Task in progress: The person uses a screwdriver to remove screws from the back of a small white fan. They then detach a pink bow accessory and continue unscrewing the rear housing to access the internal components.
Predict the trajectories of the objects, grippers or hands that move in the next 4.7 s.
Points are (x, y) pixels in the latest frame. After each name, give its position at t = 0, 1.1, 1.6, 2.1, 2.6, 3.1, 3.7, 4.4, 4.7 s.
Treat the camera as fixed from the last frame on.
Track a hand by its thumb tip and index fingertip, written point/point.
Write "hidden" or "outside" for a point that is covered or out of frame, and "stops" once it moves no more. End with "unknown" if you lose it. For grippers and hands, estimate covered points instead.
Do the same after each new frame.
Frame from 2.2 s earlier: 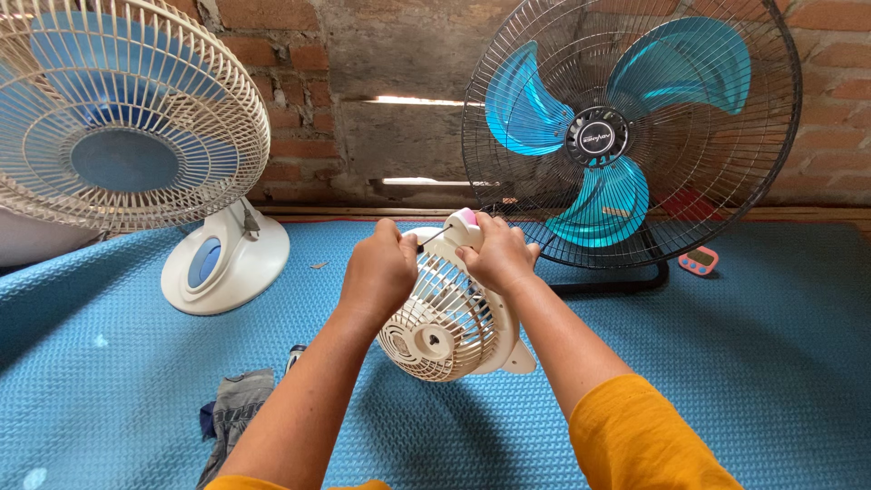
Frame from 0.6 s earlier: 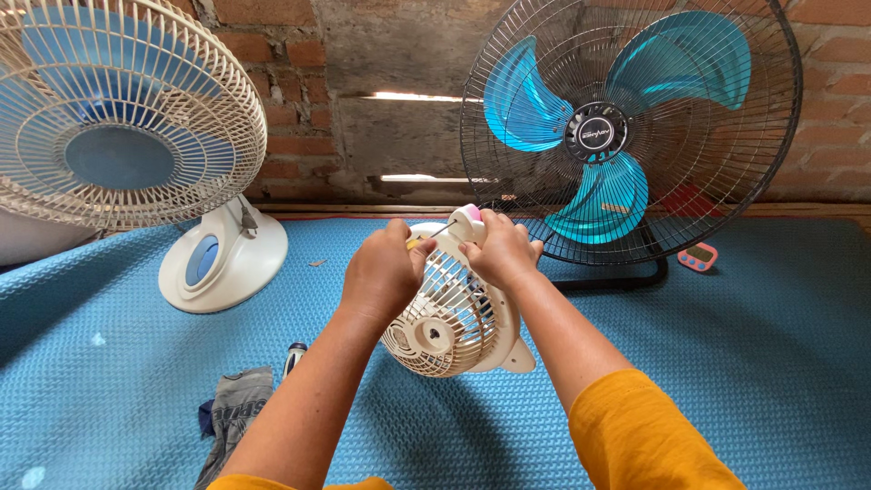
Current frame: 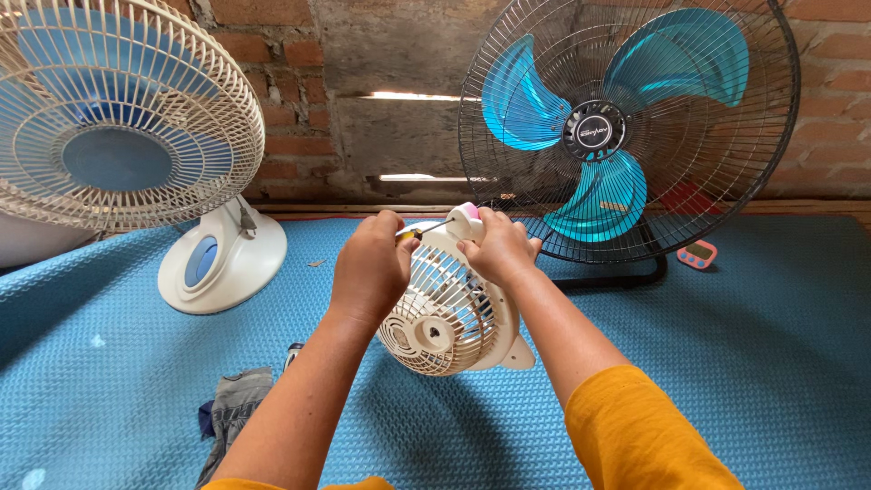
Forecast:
yellow and black screwdriver: (411, 235) (409, 236) (406, 233) (404, 232) (401, 241) (403, 248) (394, 250) (386, 230) (377, 215)
pink plastic bow: (468, 210) (465, 206) (463, 207) (463, 207) (461, 208) (458, 207) (456, 209) (437, 214) (446, 213)
left hand: (414, 241)/(399, 231) (403, 249)/(395, 220) (399, 234)/(388, 237) (398, 235)/(385, 234) (401, 248)/(383, 234) (415, 253)/(384, 254) (387, 247)/(374, 276) (399, 229)/(382, 229) (413, 246)/(403, 225)
right hand: (460, 247)/(480, 211) (454, 242)/(472, 209) (451, 244)/(469, 210) (452, 243)/(469, 212) (450, 244)/(469, 210) (449, 245)/(465, 213) (446, 246)/(462, 211) (432, 252)/(447, 212) (443, 249)/(456, 211)

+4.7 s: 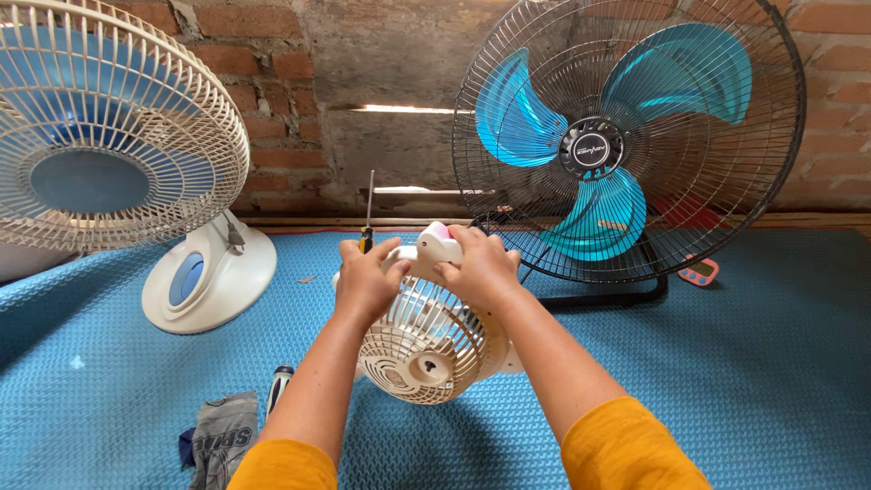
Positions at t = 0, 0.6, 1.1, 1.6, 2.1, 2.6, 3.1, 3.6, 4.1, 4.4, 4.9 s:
small white fan: (429, 327) (428, 324) (430, 325) (428, 326) (425, 322) (432, 321) (425, 318) (396, 320) (360, 323) (348, 323) (338, 324)
yellow and black screwdriver: (367, 233) (372, 241) (375, 243) (372, 244) (369, 244) (368, 243) (364, 239) (336, 242) (290, 252) (280, 257) (259, 271)
pink plastic bow: (440, 230) (440, 230) (439, 262) (439, 294) (438, 328) stops
left hand: (404, 266)/(395, 243) (414, 270)/(402, 243) (418, 272)/(405, 246) (416, 272)/(404, 245) (413, 272)/(401, 247) (412, 270)/(400, 245) (409, 266)/(395, 243) (358, 273)/(365, 253) (330, 247)/(328, 254) (309, 255)/(314, 264) (300, 271)/(277, 274)
right hand: (436, 269)/(450, 228) (440, 273)/(449, 227) (433, 260)/(429, 244) (425, 257)/(427, 251) (439, 230)/(446, 227) (512, 253)/(514, 250) (491, 267)/(486, 265) (439, 267)/(428, 261) (371, 277)/(359, 265) (339, 282)/(335, 267) (329, 294)/(326, 279)

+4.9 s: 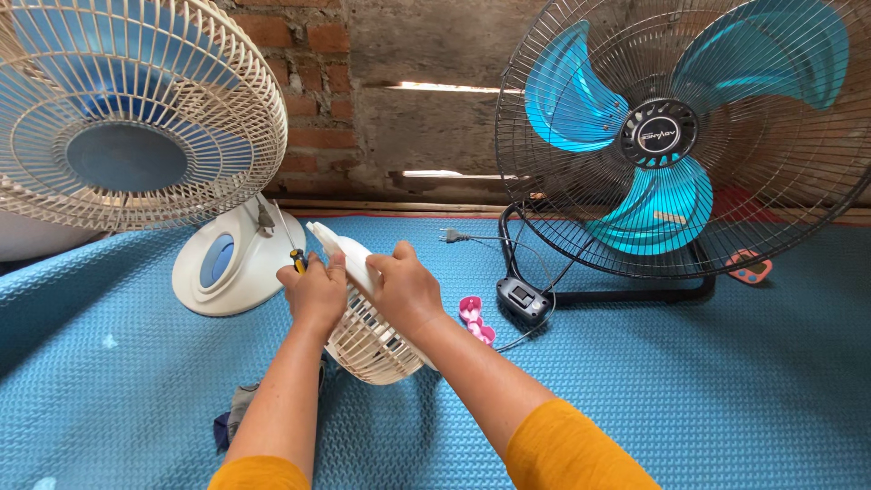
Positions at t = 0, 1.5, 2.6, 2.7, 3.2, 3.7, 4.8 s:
small white fan: (373, 310) (364, 298) (364, 298) (364, 298) (364, 298) (364, 298) (388, 290)
yellow and black screwdriver: (297, 253) (462, 312) (502, 318) (509, 322) (519, 329) (512, 303) (324, 288)
pink plastic bow: (475, 321) (472, 322) (553, 309) (567, 318) (583, 334) stops
left hand: (339, 254)/(313, 256) (475, 343)/(474, 318) (510, 350)/(515, 323) (515, 353)/(522, 327) (522, 361)/(531, 334) (518, 339)/(526, 310) (347, 315)/(345, 288)
right hand: (372, 280)/(369, 264) (486, 329)/(487, 327) (567, 327)/(562, 322) (579, 337)/(573, 331) (581, 341)/(581, 337) (570, 313)/(572, 304) (413, 297)/(424, 261)

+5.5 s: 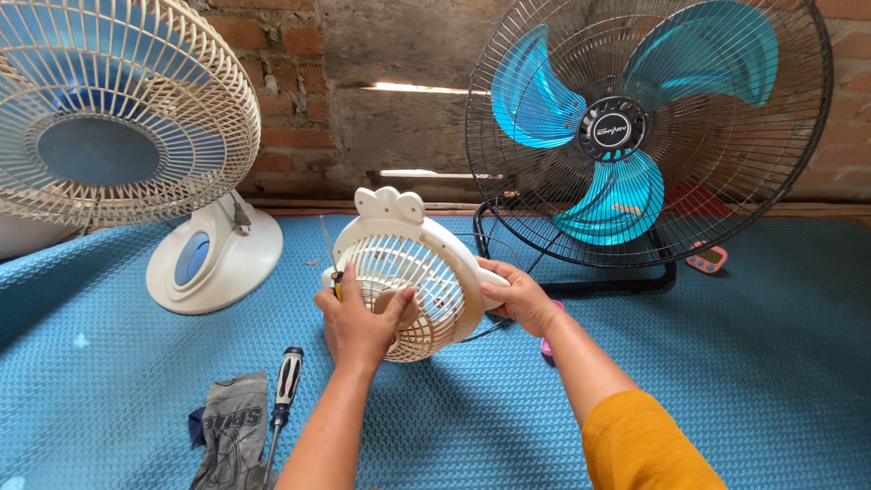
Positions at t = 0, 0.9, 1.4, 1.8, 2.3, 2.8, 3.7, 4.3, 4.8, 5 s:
small white fan: (406, 282) (418, 284) (400, 319) (413, 319) (413, 324) (420, 317) stops
yellow and black screwdriver: (336, 276) (350, 278) (360, 288) (381, 291) (393, 298) (454, 297) (495, 287) (488, 288) (484, 287) (481, 299)
left hand: (411, 293)/(345, 265) (419, 307)/(361, 270) (418, 327)/(372, 287) (434, 330)/(393, 289) (441, 339)/(405, 298) (466, 292)/(459, 284) (456, 352)/(432, 280) stops
right hand: (480, 283)/(475, 261) (445, 245)/(453, 252) (454, 274)/(448, 297) (473, 283)/(457, 298) (471, 311)/(472, 309) (460, 301)/(452, 281) (487, 298)/(490, 288) (480, 298)/(483, 291) (481, 296)/(480, 274) (479, 298)/(484, 285)

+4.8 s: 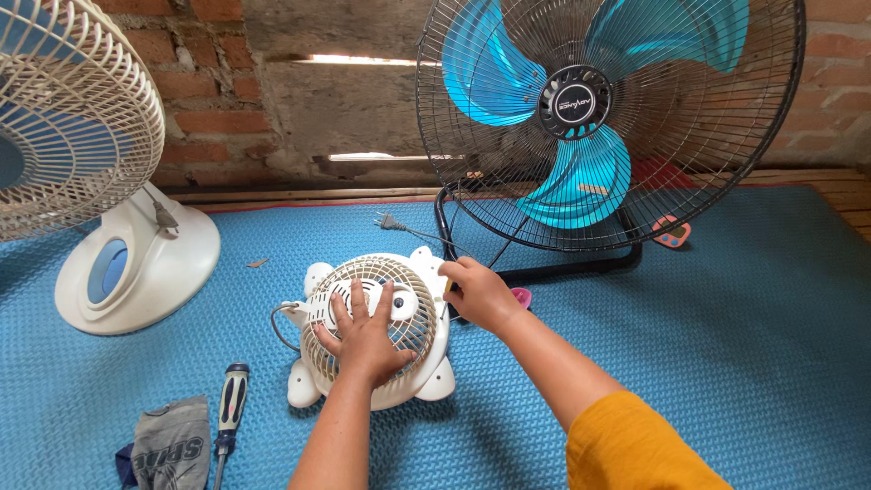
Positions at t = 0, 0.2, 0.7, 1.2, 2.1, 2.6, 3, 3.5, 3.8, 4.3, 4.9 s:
right hand: (445, 297)/(443, 273) (443, 299)/(448, 285) (449, 278)/(461, 271) (451, 305)/(436, 290) (450, 292)/(436, 275) (443, 285)/(441, 259) (447, 286)/(432, 266) (442, 277)/(443, 254) (448, 278)/(440, 263) (434, 281)/(433, 270) (435, 280)/(436, 266)

